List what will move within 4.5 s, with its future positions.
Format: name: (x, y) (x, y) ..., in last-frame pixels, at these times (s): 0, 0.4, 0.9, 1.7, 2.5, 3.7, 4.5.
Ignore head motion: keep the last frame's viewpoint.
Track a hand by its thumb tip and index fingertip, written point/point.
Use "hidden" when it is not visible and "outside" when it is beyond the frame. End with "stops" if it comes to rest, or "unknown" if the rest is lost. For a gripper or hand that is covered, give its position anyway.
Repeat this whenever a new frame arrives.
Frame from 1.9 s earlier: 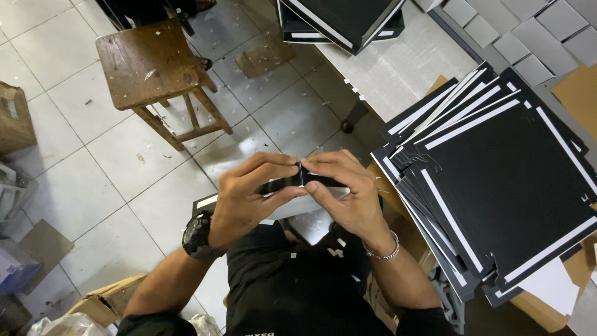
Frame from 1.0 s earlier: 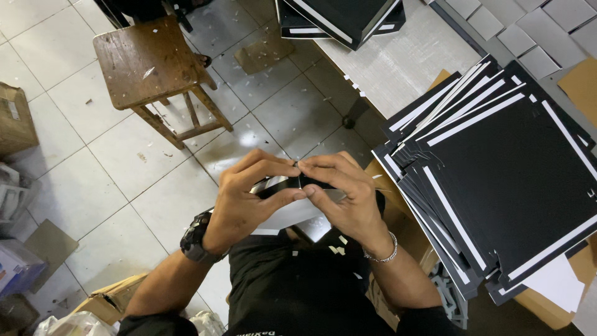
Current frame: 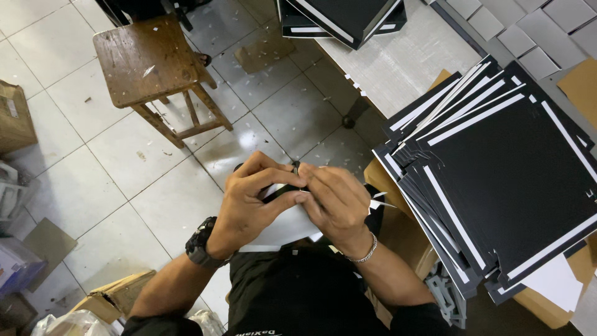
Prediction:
black and white cardboard box tray: (291, 211) (288, 215) (266, 183) (281, 194) (285, 200) (281, 192) (286, 197)
left hand: (306, 193)/(303, 179) (306, 195)/(297, 166) (196, 130)/(200, 130) (279, 137)/(285, 128) (285, 159)/(290, 137) (277, 165)/(287, 153) (287, 165)/(297, 152)
right hand: (291, 183)/(298, 175) (292, 185)/(296, 175) (328, 150)/(362, 105) (313, 134)/(331, 113) (294, 138)/(295, 142) (298, 161)/(291, 156) (301, 159)/(302, 159)

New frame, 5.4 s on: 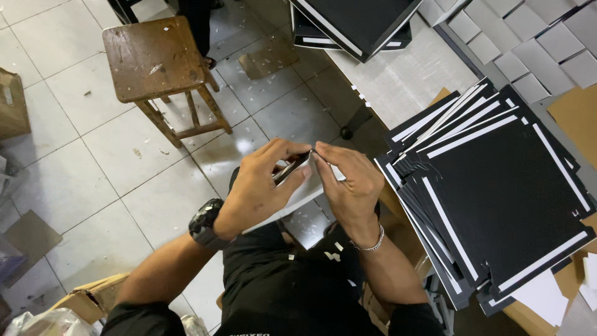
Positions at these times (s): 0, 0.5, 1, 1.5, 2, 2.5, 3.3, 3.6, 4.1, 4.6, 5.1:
black and white cardboard box tray: (298, 187) (299, 188) (309, 188) (306, 188) (301, 186) (305, 179) (293, 177) (292, 176) (289, 174) (277, 184) (263, 175)
left hand: (305, 168)/(310, 149) (302, 159)/(310, 142) (314, 166)/(322, 149) (310, 162)/(320, 146) (306, 156)/(316, 141) (307, 170)/(311, 150) (314, 179)/(319, 168) (311, 179)/(315, 170) (304, 169)/(310, 165) (271, 147)/(274, 155) (176, 110)/(176, 111)
right hand: (313, 153)/(314, 152) (324, 165)/(319, 146) (339, 159)/(327, 144) (329, 167)/(325, 146) (323, 163)/(318, 147) (332, 165)/(319, 147) (326, 172)/(321, 152) (326, 174)/(321, 152) (314, 165)/(312, 145) (279, 156)/(279, 140) (359, 151)/(365, 120)

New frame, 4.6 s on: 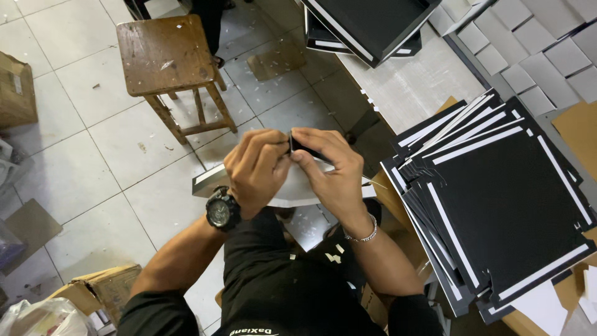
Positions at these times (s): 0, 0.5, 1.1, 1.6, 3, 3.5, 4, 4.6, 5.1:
black and white cardboard box tray: (287, 179) (272, 171) (317, 175) (298, 201) (298, 180) (302, 202) (314, 210) (323, 202) (323, 189)
left hand: (283, 142)/(285, 150) (191, 102)/(190, 104) (268, 145)/(263, 109) (323, 141)/(329, 127) (304, 138)/(320, 109) (306, 147)/(327, 130) (311, 148)/(326, 150) (320, 152)/(318, 139) (331, 172)/(327, 155)
right hand: (291, 151)/(292, 135) (368, 152)/(375, 122) (345, 148)/(339, 147) (339, 143)/(343, 139) (356, 185)/(364, 173) (330, 150)/(329, 142) (330, 153)/(329, 151) (335, 151)/(340, 140) (336, 156)/(341, 150)

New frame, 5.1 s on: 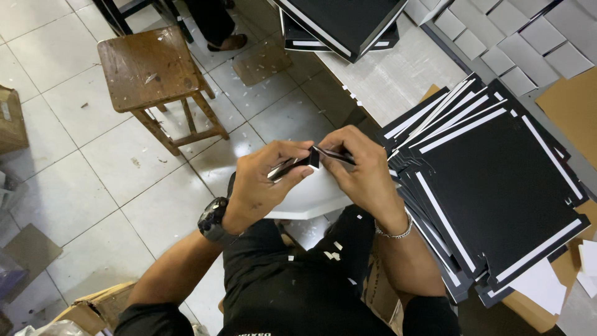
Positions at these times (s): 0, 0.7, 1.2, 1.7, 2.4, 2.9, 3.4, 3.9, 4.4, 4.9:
black and white cardboard box tray: (306, 189) (308, 186) (312, 184) (310, 191) (273, 217) (179, 173) outside outside (428, 11) (428, 11)
flat black box blank with white tape strips: (498, 195) (498, 195) (498, 195) (498, 195) (498, 195) (498, 195) (498, 195) (498, 195) (498, 195) (494, 178)
left hand: (312, 170)/(306, 154) (316, 173)/(311, 160) (315, 175)/(312, 164) (314, 176)/(310, 163) (286, 171)/(281, 159) (241, 200)/(238, 173) (292, 123)/(290, 97) (306, 136)/(309, 120) (412, 198)/(436, 174) (433, 219)/(445, 195)
right hand: (317, 155)/(320, 148) (325, 166)/(315, 153) (320, 172)/(315, 158) (316, 175)/(311, 160) (324, 142)/(323, 135) (282, 202)/(270, 165) (378, 69)/(384, 57) (387, 33)/(391, 15) (449, 161)/(468, 142) (453, 248)/(465, 231)

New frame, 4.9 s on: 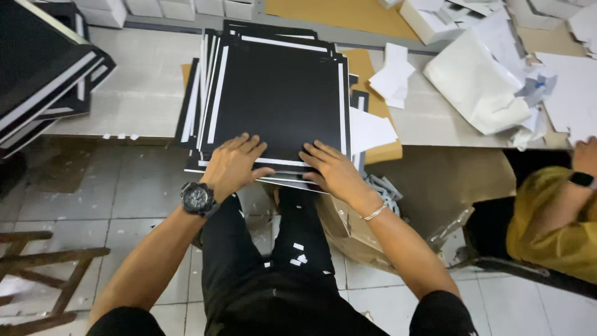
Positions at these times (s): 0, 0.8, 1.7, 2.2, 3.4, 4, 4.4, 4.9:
flat black box blank with white tape strips: (282, 101) (274, 84) (276, 84) (274, 86) (273, 89) stops
left hand: (272, 170)/(265, 145) (258, 136)/(252, 110) (257, 135)/(256, 113) (258, 138)/(262, 123) (253, 135)/(256, 136) (249, 157)/(264, 141) (241, 160)/(256, 145) (257, 152)/(261, 142)
right hand: (303, 174)/(300, 155) (299, 139)/(302, 124) (308, 143)/(310, 130) (275, 138)/(277, 127) (295, 138)/(302, 141) (263, 176)/(263, 142) (300, 164)/(297, 138) (292, 156)/(293, 131)

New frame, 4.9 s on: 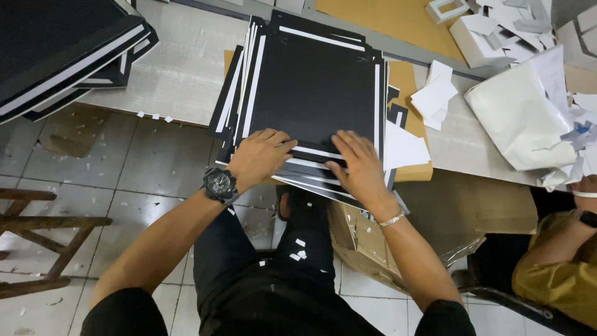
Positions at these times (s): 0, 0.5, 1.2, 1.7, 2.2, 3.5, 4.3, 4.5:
flat black box blank with white tape strips: (313, 91) (315, 86) (317, 86) (314, 89) (314, 88) (356, 75) (312, 122) (314, 125)
left hand: (291, 154)/(296, 144) (291, 126)/(298, 116) (289, 129)/(294, 126) (293, 157)/(305, 138) (283, 166)/(300, 139) (317, 160)/(327, 137) (287, 195)/(286, 145) (273, 183)/(285, 158)
right hand: (326, 164)/(331, 138) (314, 136)/(314, 122) (332, 141)/(338, 136) (330, 171)/(331, 149) (337, 169)/(346, 142) (431, 97)/(438, 74) (345, 190)/(336, 160) (351, 192)/(341, 164)

